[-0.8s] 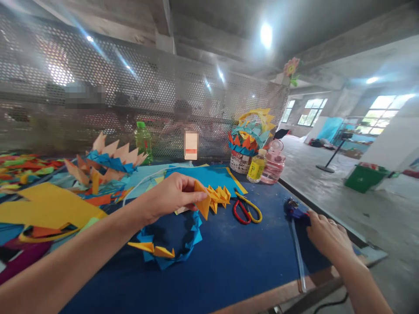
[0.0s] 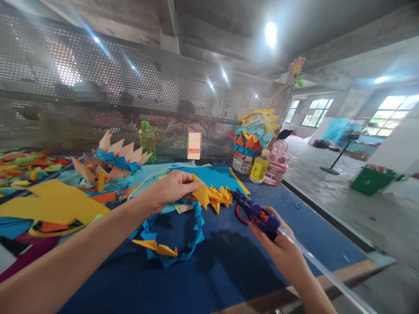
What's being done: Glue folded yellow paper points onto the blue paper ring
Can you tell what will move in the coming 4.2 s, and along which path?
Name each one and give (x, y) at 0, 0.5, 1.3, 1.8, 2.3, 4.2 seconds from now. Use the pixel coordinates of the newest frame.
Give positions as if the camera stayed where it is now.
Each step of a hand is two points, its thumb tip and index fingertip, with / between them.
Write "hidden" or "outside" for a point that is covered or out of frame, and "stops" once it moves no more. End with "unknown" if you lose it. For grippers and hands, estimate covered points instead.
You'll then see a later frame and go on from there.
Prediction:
blue hot glue gun: (257, 215) (233, 231) (229, 230) (230, 232) (228, 232) (297, 215)
left hand: (208, 187)/(206, 192) (211, 187)/(208, 192) (212, 192)/(209, 200) (209, 188)/(209, 198) (209, 190)/(207, 195) (202, 179)/(203, 186)
right hand: (252, 223)/(250, 217) (229, 238)/(226, 234) (227, 237)/(224, 239) (228, 238)/(226, 240) (227, 239)/(224, 243) (294, 222)/(294, 214)

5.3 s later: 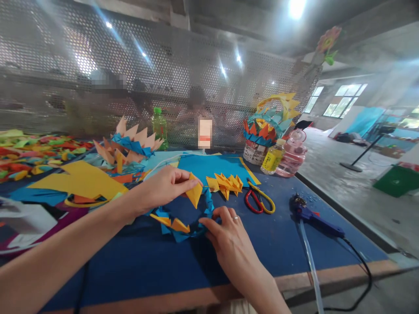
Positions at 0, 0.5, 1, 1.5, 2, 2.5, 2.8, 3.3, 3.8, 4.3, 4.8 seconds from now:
blue paper ring: (185, 214) (194, 225) (209, 214) (210, 213) (210, 211) (209, 213) (210, 210) (211, 206) (211, 209) stops
folded yellow paper point: hidden (198, 202) (206, 219) (205, 227) (205, 227) (205, 226) (206, 226) (210, 232) (210, 236) stops
right hand: (214, 231)/(200, 222) (190, 249)/(192, 255) (200, 253)/(195, 260) (206, 253)/(202, 264) (199, 252)/(203, 257) (195, 259)/(196, 250) (209, 248)/(205, 257) (215, 252)/(205, 257) (215, 251)/(208, 260) (207, 247)/(210, 249) (208, 243)/(210, 250)

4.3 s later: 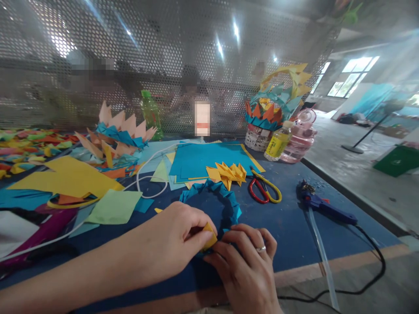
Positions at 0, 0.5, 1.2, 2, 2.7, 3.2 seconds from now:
blue paper ring: (211, 211) (210, 211) (207, 212) (207, 213) (206, 214) (203, 215)
folded yellow paper point: (209, 235) (210, 236) (210, 239) (205, 245) (202, 247) (196, 240)
left hand: (210, 231)/(213, 250) (210, 232)/(212, 250) (211, 240)/(215, 257) (195, 245)/(192, 253) (199, 244)/(191, 260) (192, 236)/(186, 249)
right hand: (210, 250)/(214, 248) (211, 245)/(213, 250) (207, 244)/(210, 239) (208, 247)/(204, 250) (208, 246)/(203, 250) (220, 246)/(212, 227)

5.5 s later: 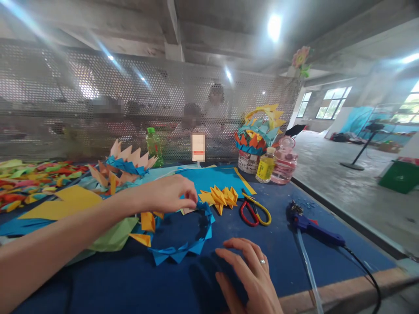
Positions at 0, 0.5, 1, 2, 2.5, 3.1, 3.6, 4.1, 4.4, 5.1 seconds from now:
blue hot glue gun: (313, 228) (313, 228) (313, 228) (313, 228) (313, 228) (313, 228) (313, 228) (313, 228) (313, 228) (301, 216)
folded yellow paper point: hidden hidden (232, 221) (225, 225) (220, 238) (204, 259) (204, 260) (202, 271) (194, 226) (198, 216)
left hand: (194, 204)/(193, 207) (208, 198)/(207, 193) (203, 190)/(202, 193) (219, 216)/(220, 222) (207, 251)/(217, 255) (203, 254)/(208, 237) (199, 258)/(211, 255) (203, 258)/(217, 266) (206, 229)/(207, 236) (203, 218)/(204, 224)
right hand: (226, 269)/(218, 254) (250, 276)/(241, 264) (235, 249)/(227, 239) (231, 233)/(228, 238) (236, 240)/(230, 228) (231, 244)/(218, 246) (223, 245)/(209, 239) (219, 249)/(204, 239) (298, 228)/(285, 209) (299, 223)/(300, 218)

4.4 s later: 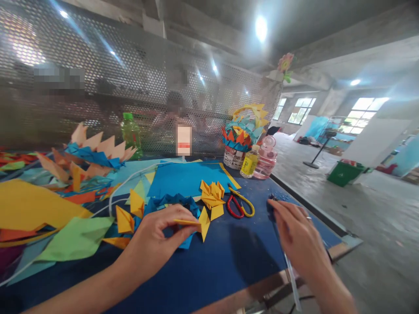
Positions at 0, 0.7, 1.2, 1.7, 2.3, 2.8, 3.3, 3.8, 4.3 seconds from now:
blue hot glue gun: (275, 201) (280, 208) (231, 240) (222, 249) (220, 250) (219, 252) (220, 253) (222, 255) (248, 239)
folded yellow paper point: (185, 223) (188, 212) (184, 207) (185, 211) (186, 213) (184, 211) (182, 207) stops
left hand: (198, 226)/(199, 233) (195, 214)/(194, 220) (190, 204)/(181, 218) (191, 209)/(183, 223) (191, 213)/(182, 227) (189, 209)/(181, 222) (188, 205)/(178, 218) stops
right hand: (280, 218)/(269, 203) (277, 214)/(278, 210) (227, 256)/(223, 244) (216, 258)/(216, 257) (213, 259)/(217, 261) (217, 260)/(218, 263) (217, 263)/(219, 262) (219, 263)/(220, 264) (242, 247)/(245, 238)

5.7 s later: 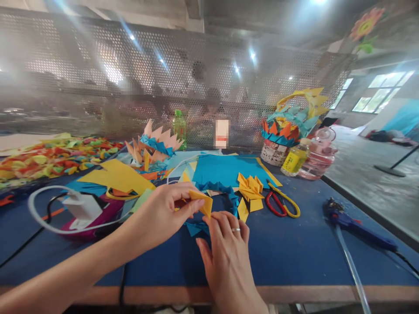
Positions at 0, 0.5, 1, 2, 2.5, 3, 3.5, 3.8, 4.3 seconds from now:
blue paper ring: (209, 212) (212, 217) (212, 214) (217, 217) stops
folded yellow paper point: (203, 203) (206, 216) (206, 233) (206, 237) (205, 240) (205, 232) (206, 233) (206, 233) (203, 237)
left hand: (205, 202)/(208, 212) (203, 211)/(210, 223) (200, 228)/(203, 245) (205, 234)/(202, 255) (207, 236)/(203, 257) (206, 235)/(196, 253) (207, 237)/(200, 255) (204, 236)/(206, 253) (196, 240)/(207, 242)
right hand: (205, 236)/(202, 219) (210, 245)/(207, 253) (212, 247)/(208, 249) (209, 246)/(207, 254) (209, 247)/(207, 256) (206, 244)/(207, 249) (208, 241)/(209, 249) stops

